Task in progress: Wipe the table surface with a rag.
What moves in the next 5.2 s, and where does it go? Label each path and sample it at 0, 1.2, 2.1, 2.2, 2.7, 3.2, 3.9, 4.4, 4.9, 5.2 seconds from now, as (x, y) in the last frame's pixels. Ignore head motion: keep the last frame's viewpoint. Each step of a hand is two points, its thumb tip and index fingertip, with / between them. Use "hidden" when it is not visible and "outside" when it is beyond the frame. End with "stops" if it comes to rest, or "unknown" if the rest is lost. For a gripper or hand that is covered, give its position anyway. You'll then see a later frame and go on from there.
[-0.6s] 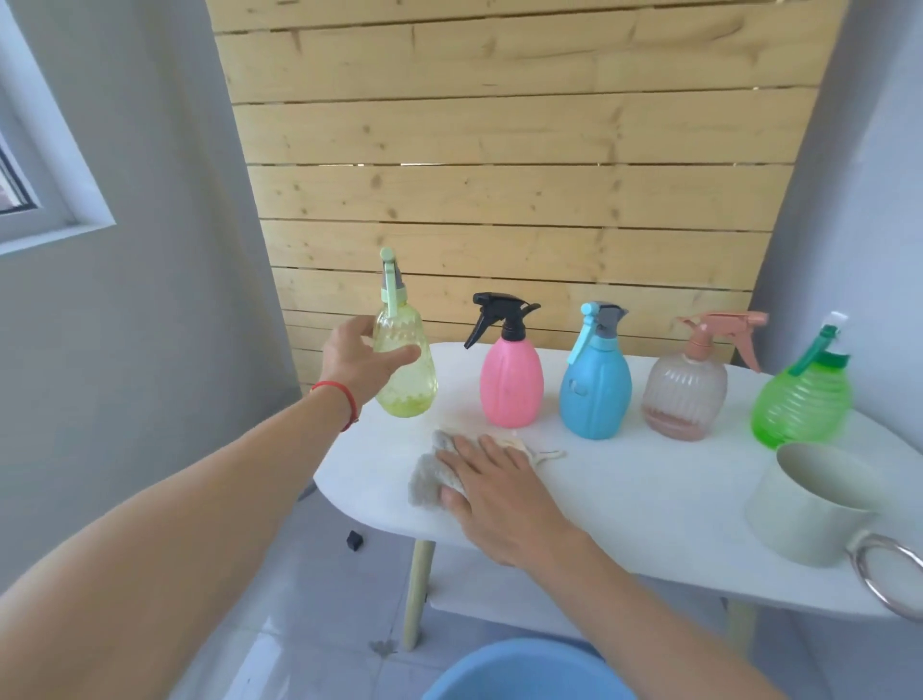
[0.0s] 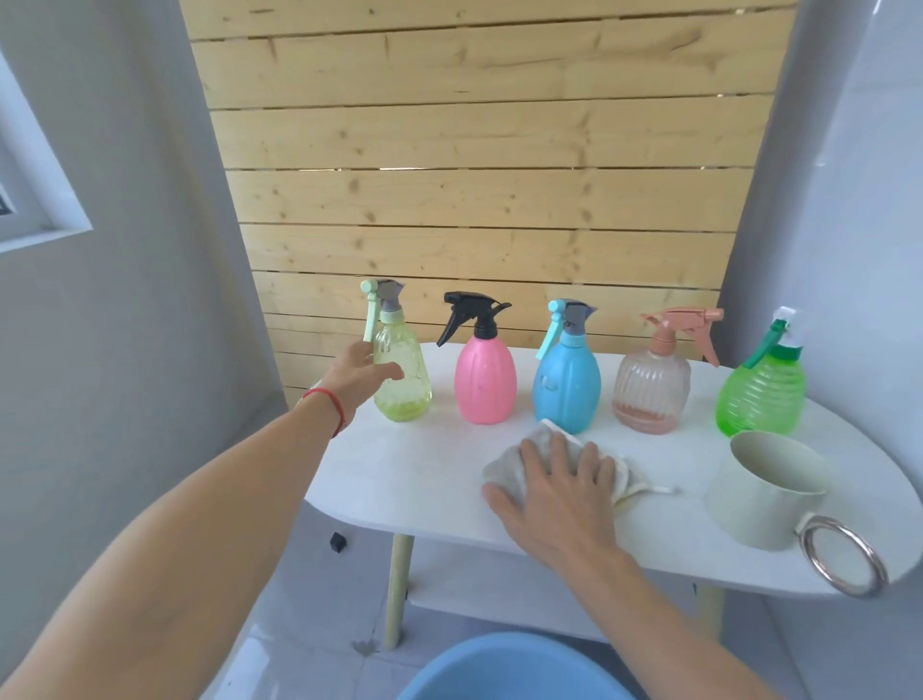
grey-white rag: (548, 465) (564, 451) (648, 453) (659, 449) (710, 465) (726, 520) (358, 480) (610, 486) (640, 516) (459, 484)
cream mug with metal ring handle: (767, 489) (773, 494) (868, 488) (886, 490) outside (892, 465) (709, 463) (825, 472) (817, 476) (767, 492)
left hand: (409, 376)/(391, 352) (613, 474)/(625, 433) (729, 446)/(702, 459) (728, 435)/(713, 429) (778, 494)/(789, 476) (750, 582)/(744, 535) (371, 512)/(383, 466) (681, 518)/(662, 503) (642, 576)/(668, 530) (478, 534)/(476, 485)
right hand: (493, 494)/(535, 473) (827, 524)/(841, 576) outside outside outside outside (768, 479)/(767, 518) (895, 505)/(878, 542) (887, 501)/(866, 531) (819, 519)/(829, 573)

